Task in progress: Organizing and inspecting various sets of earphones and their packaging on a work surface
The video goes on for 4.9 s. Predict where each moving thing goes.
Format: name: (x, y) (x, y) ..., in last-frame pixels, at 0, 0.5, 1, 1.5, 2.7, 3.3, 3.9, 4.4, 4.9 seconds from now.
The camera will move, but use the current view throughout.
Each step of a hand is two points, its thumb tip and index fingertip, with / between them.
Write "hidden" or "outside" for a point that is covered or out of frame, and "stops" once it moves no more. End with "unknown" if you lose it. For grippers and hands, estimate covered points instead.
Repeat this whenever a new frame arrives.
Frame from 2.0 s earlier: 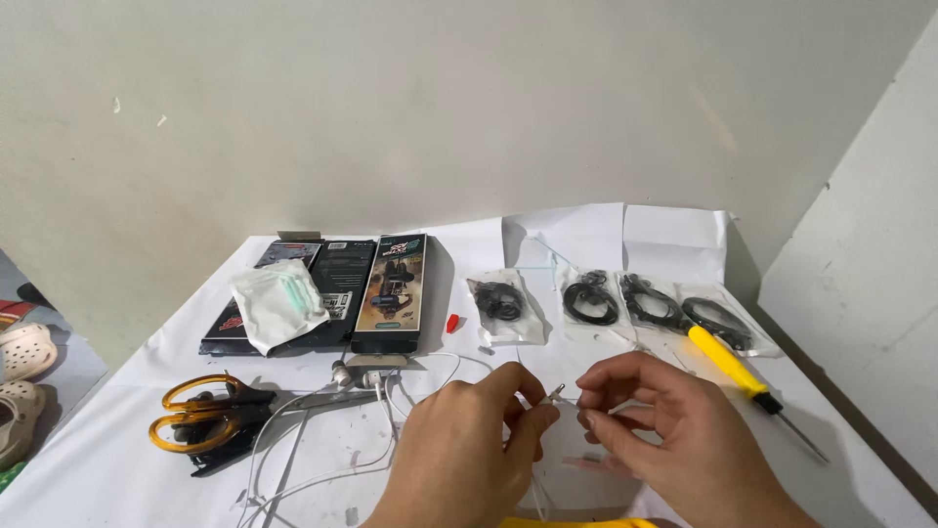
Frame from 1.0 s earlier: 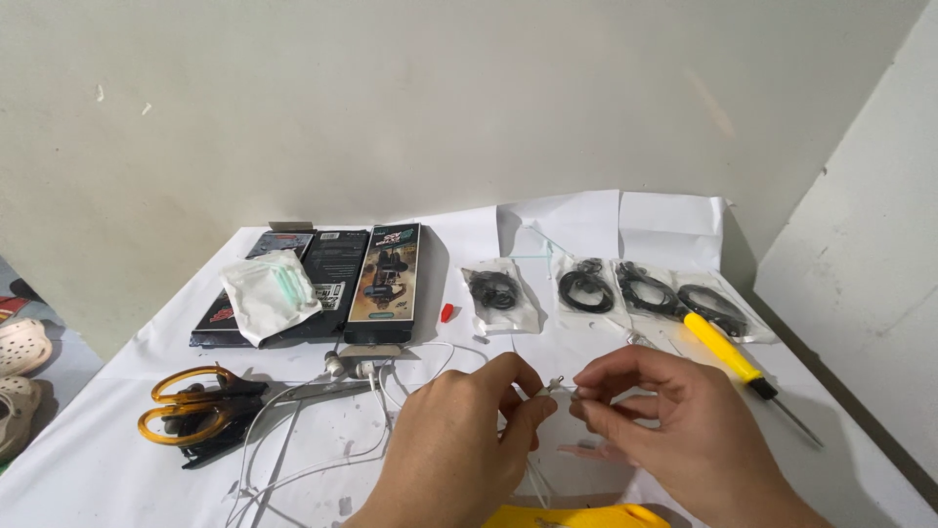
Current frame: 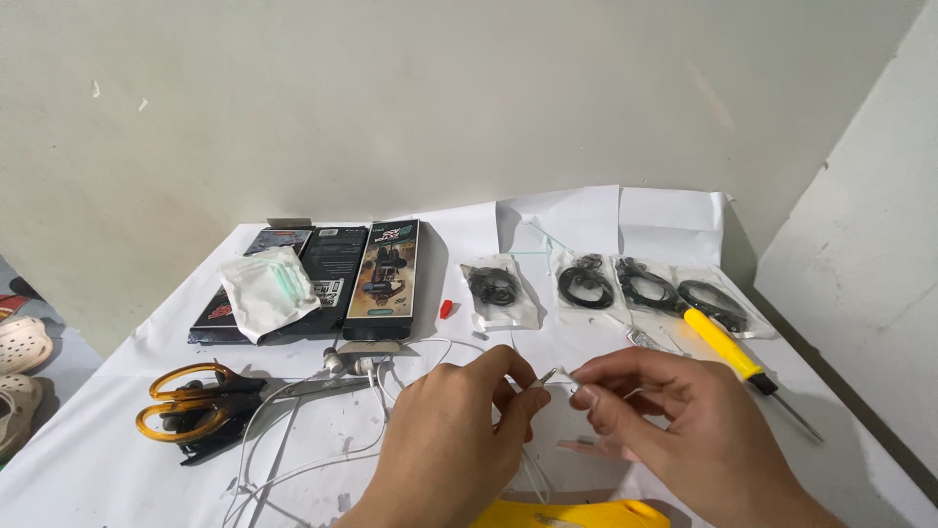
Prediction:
left hand: (537, 394)/(526, 396) (540, 392)/(526, 399) (513, 383)/(532, 405) (541, 389)/(526, 396) (543, 405)/(519, 394) (546, 404)/(521, 395) (526, 390)/(529, 396) stops
right hand: (585, 401)/(573, 386) (582, 403)/(568, 386) (579, 409)/(563, 394) (581, 411)/(564, 390) (581, 410)/(564, 384) (578, 409)/(562, 392) (580, 406)/(565, 391) (626, 366)/(614, 350) (698, 307)/(690, 310)

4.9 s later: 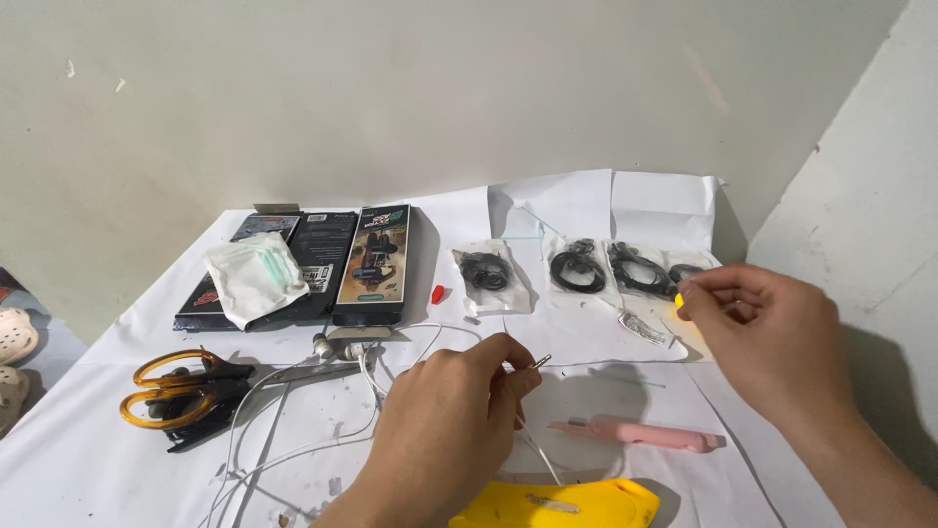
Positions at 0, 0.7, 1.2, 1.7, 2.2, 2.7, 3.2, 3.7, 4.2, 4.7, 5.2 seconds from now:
white wired earphones with metal plug: (538, 364) (539, 363) (540, 365) (550, 379) (554, 388) stops
small yellow and silver glue tube: (640, 326) (642, 333) (639, 311) (635, 333) (627, 342) stops
left hand: (521, 373)/(524, 382) (524, 373)/(524, 381) (527, 374)/(522, 384) (533, 385)/(536, 386) (540, 393)/(542, 389) stops
right hand: (690, 290)/(682, 294) (655, 344)/(633, 331) (627, 323)/(622, 291) (621, 349)/(606, 322) (610, 355)/(595, 332) (610, 356)/(595, 334) (611, 356)/(595, 334) (617, 351)/(604, 331) (614, 354)/(601, 334) (615, 353)/(602, 334) (609, 359)/(597, 340)

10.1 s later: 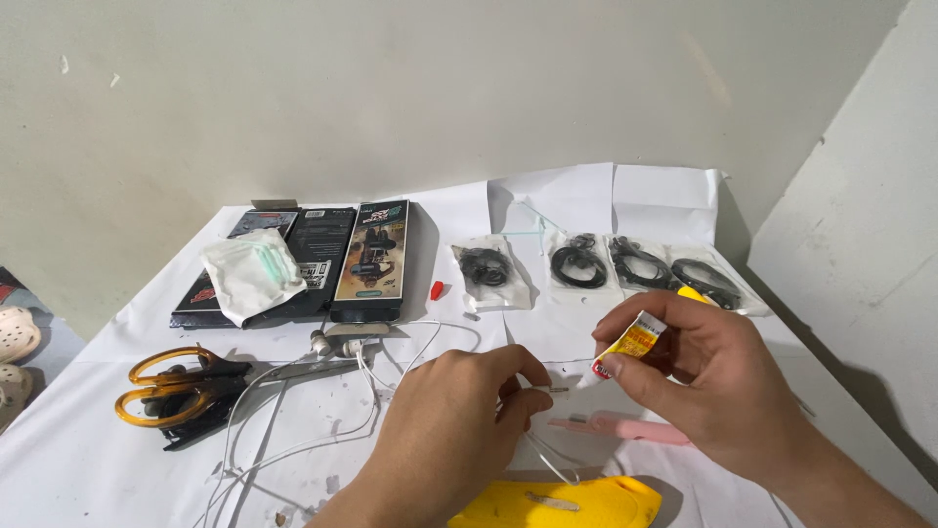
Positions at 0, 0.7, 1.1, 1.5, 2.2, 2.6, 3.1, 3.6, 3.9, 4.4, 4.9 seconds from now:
white wired earphones with metal plug: (555, 389) (556, 393) (556, 384) (555, 385) (556, 386) (552, 381) (535, 360) (538, 362) (538, 365) (540, 365) (547, 373)
small yellow and silver glue tube: (627, 345) (625, 343) (631, 343) (631, 341) (672, 293) (623, 306) stops
pink craft knife: (640, 428) (640, 428) (640, 428) (640, 428) (640, 428) (640, 428) (605, 378) (588, 372) (586, 370) (591, 374) (592, 379)
left hand: (537, 394)/(541, 392) (534, 398)/(542, 389) (532, 381)/(537, 387) (529, 381)/(536, 391) (537, 390)/(538, 394) (535, 386)/(533, 387) (523, 376)/(519, 368) (531, 375)/(522, 367) (532, 378)/(522, 370) (535, 378)/(528, 370) (539, 380)/(534, 373)
right hand: (609, 363)/(598, 347) (606, 361)/(597, 347) (610, 364)/(603, 345) (615, 358)/(606, 342) (658, 305)/(651, 303) (627, 343)/(618, 331) (597, 385)/(577, 379) (573, 384)/(574, 370) (574, 379)/(566, 368) (582, 378)/(559, 346) (567, 383)/(554, 358)

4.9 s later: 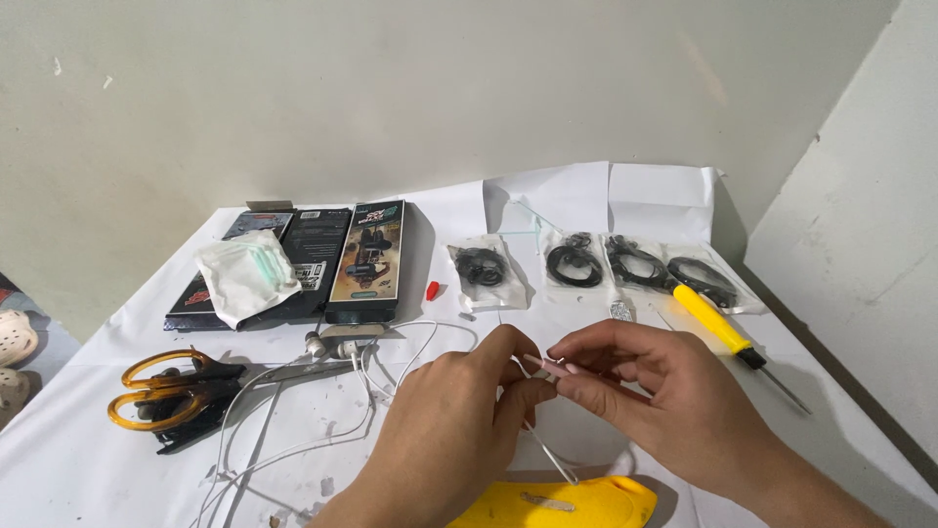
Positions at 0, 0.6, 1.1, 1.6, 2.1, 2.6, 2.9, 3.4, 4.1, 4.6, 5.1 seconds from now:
white wired earphones with metal plug: (544, 374) (544, 370) (547, 370) (562, 372) (559, 367) (561, 374) (559, 364) (559, 371) (560, 363) (523, 340) (528, 346)
pink craft knife: (589, 380) (591, 379) (600, 374) (605, 385) (605, 381) (599, 387) (602, 377) (602, 385) (604, 377) (622, 414) (615, 435)
left hand: (536, 382)/(531, 374) (539, 374)/(533, 375) (548, 385)/(534, 358) (537, 381)/(542, 379) (527, 371)/(538, 384) (533, 376)/(544, 382) (525, 375)/(542, 380) (532, 375)/(541, 380) (547, 378)/(544, 369) (507, 356)/(507, 357) (519, 363)/(511, 361)
right hand: (564, 384)/(551, 359) (565, 379)/(551, 371) (570, 385)/(561, 371) (566, 397)/(567, 378) (563, 391)/(563, 375) (561, 398)/(559, 377) (569, 387)/(561, 368) (563, 395)/(559, 375) (567, 386)/(561, 370) (565, 503)/(570, 458) (571, 527)/(559, 479)

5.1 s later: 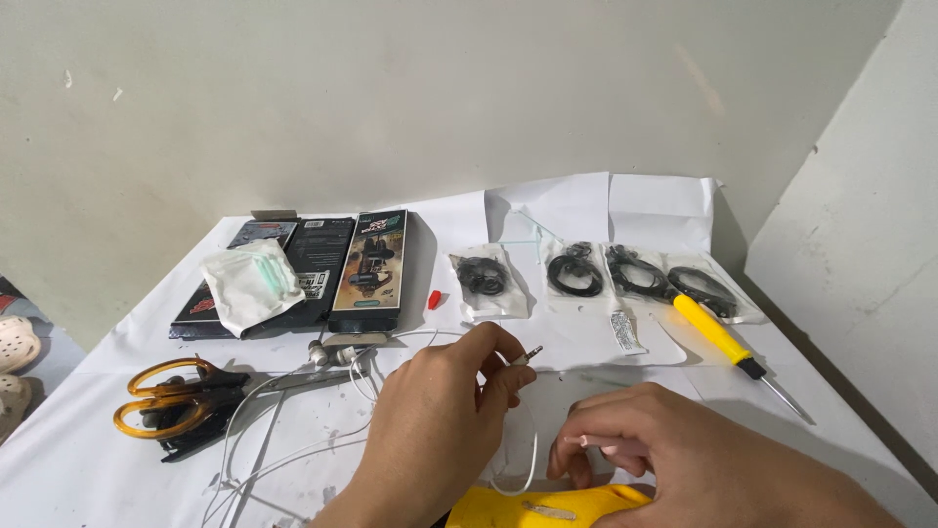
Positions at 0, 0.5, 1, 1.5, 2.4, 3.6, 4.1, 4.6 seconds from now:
white wired earphones with metal plug: (529, 355) (552, 372) (556, 377) (559, 380) (566, 381) stops
pink craft knife: (616, 444) (623, 367) (616, 388) (621, 392) (620, 395) stops
left hand: (520, 372)/(513, 370) (542, 386)/(535, 380) (546, 387)/(539, 381) (547, 389)/(540, 388) (538, 385)/(546, 394) (521, 396)/(543, 389) (535, 391)/(542, 392) (548, 399)/(538, 394)
right hand: outside/(561, 488) (598, 363)/(584, 381) (568, 392)/(580, 384) (564, 401)/(569, 382) (563, 415)/(574, 385) stops

